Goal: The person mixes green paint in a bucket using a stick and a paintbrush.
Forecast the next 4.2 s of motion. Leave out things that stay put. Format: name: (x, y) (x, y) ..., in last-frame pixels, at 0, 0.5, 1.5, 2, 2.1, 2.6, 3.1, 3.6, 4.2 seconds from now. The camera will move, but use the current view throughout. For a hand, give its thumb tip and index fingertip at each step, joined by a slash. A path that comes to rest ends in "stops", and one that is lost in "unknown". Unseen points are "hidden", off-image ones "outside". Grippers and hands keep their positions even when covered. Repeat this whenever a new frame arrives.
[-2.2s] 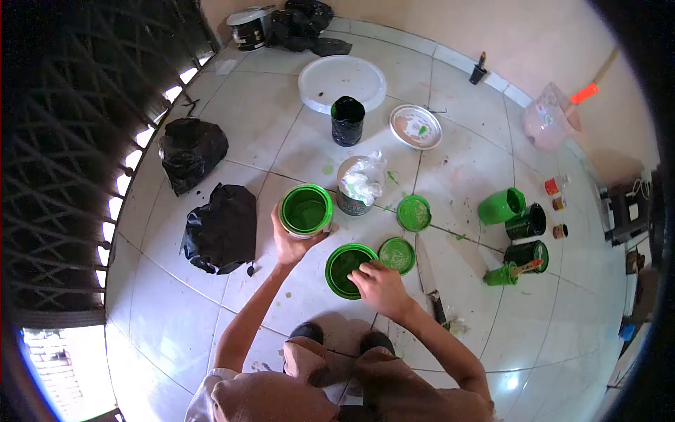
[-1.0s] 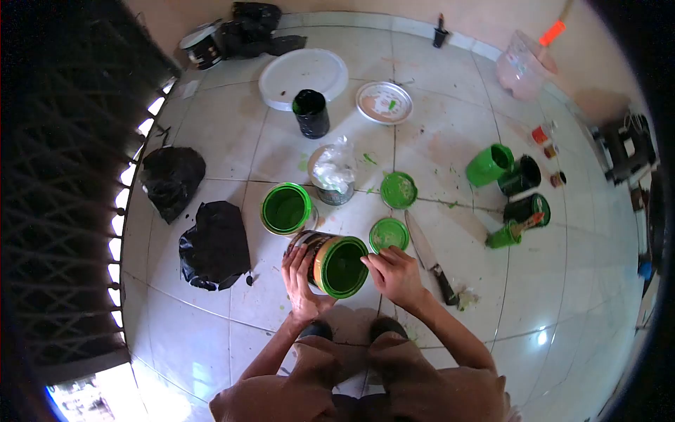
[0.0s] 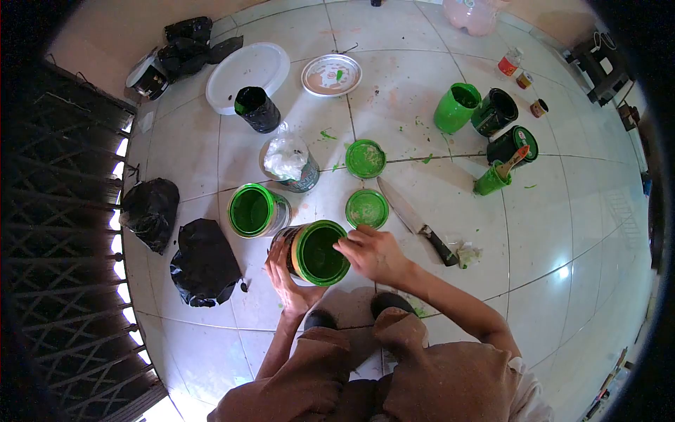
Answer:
open can of green paint: (313, 252) (317, 253) (318, 254) (317, 254) (321, 255) (319, 255) (330, 260) (327, 257) (322, 255)
thin metal stirring stick: hidden hidden (331, 241) (328, 256) (321, 254) (327, 260) (325, 255) (323, 250) (326, 245)
left hand: (329, 270)/(285, 242) (331, 273)/(288, 243) (331, 274)/(290, 242) (333, 276)/(291, 239) (335, 277)/(296, 239) (339, 281)/(298, 239) (348, 283)/(309, 241) (345, 277)/(303, 239) (342, 269)/(297, 235)

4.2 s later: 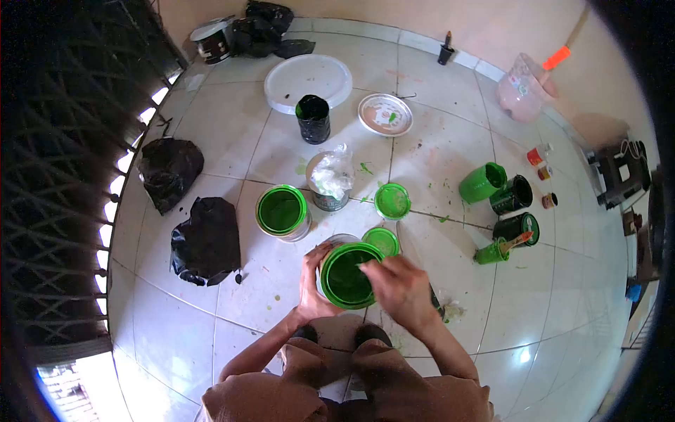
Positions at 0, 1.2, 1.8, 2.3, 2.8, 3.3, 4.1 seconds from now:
thin metal stirring stick: (359, 266) (371, 275) (368, 278) (368, 266) (356, 272) (354, 286) (361, 284)
left hand: (355, 291)/(328, 249) (361, 307)/(335, 259) (358, 304)/(332, 257) stops
right hand: (368, 285)/(362, 275) (378, 272)/(385, 275) (372, 277)/(379, 279) (373, 273)/(376, 273) (364, 276)/(371, 279) (362, 286)/(371, 288) (368, 284)/(373, 285)

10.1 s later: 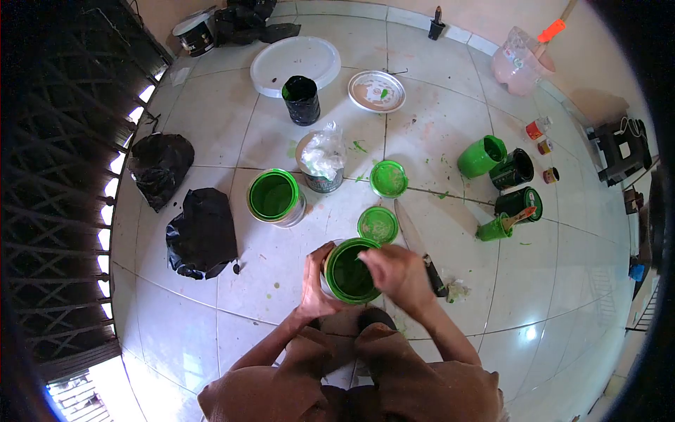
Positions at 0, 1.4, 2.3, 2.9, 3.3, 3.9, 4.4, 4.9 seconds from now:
open can of green paint: (350, 271) (341, 260) (333, 235) (333, 235) (339, 252) (353, 267) stops
thin metal stirring stick: (358, 258) (354, 248) (363, 239) (361, 242) (349, 256) (361, 251) (357, 255) (347, 262)
left hand: (356, 293)/(329, 247) (342, 278)/(311, 237) (337, 261)/(299, 218) (337, 259)/(302, 219) (347, 274)/(312, 225) (362, 294)/(331, 244) (359, 292)/(328, 245) (358, 289)/(325, 243)
right hand: (365, 261)/(373, 262) (362, 256)/(369, 255) (367, 247)/(380, 248) (365, 250)/(377, 250) (364, 268)/(363, 262) (365, 252)/(377, 258) (364, 256)/(377, 263) (356, 262)/(367, 267)

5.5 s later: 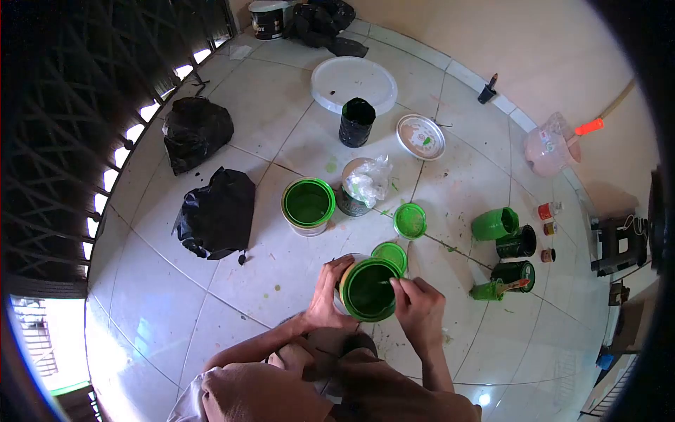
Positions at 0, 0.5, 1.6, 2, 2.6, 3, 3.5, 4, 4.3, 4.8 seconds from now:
thin metal stirring stick: (385, 282) (377, 284) (384, 281) (378, 295) (367, 299) (389, 282) (383, 281) (372, 290) (379, 286) (407, 281)
left hand: (362, 310)/(349, 261) (363, 313)/(350, 262) (362, 314)/(356, 265) (359, 311)/(349, 261) (360, 310)/(350, 260) (362, 310)/(353, 258) (362, 312)/(353, 262) (361, 313)/(354, 262) (361, 311)/(354, 261) (352, 300)/(348, 256)
right hand: (388, 288)/(393, 292) (385, 289)/(391, 295) (392, 283)/(396, 288) (386, 295)/(390, 300) (376, 299)/(381, 304) (398, 285)/(403, 291) (389, 285)/(396, 290) (385, 289)/(391, 293) (384, 289)/(389, 292) (394, 289)/(400, 291)

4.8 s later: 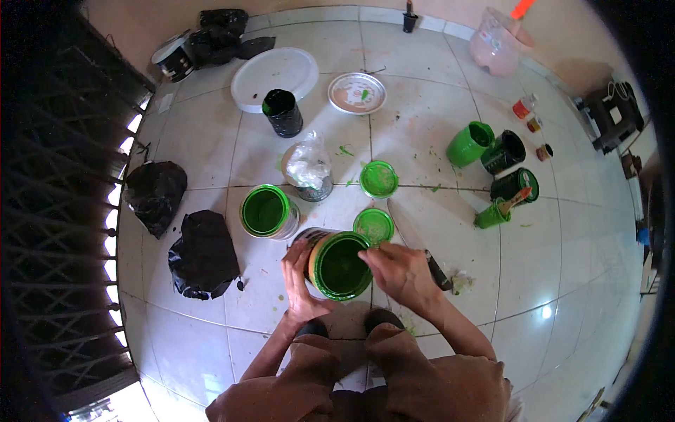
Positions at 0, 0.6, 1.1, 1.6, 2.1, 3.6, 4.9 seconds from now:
open can of green paint: (335, 264) (328, 261) (332, 262) (334, 259) (324, 250) (304, 274) (304, 274)
thin metal stirring stick: (358, 255) (360, 258) (359, 260) (359, 256) (390, 194) (384, 183) (384, 183)
paint can lid with green underside: (373, 226) (373, 226) (373, 226) (373, 226) (373, 226) (333, 268) (267, 208)
left hand: (337, 286)/(308, 248) (332, 279)/(304, 247) (337, 281)/(309, 247) (339, 278)/(307, 244) (341, 274)/(301, 240) (335, 305)/(335, 233) (273, 228)/(260, 170)
right hand: (364, 263)/(371, 263) (373, 248)/(383, 252) (378, 239)/(379, 243) (382, 235)/(381, 243) (418, 187)/(412, 195) (345, 296)/(319, 218) (374, 242)/(349, 218)

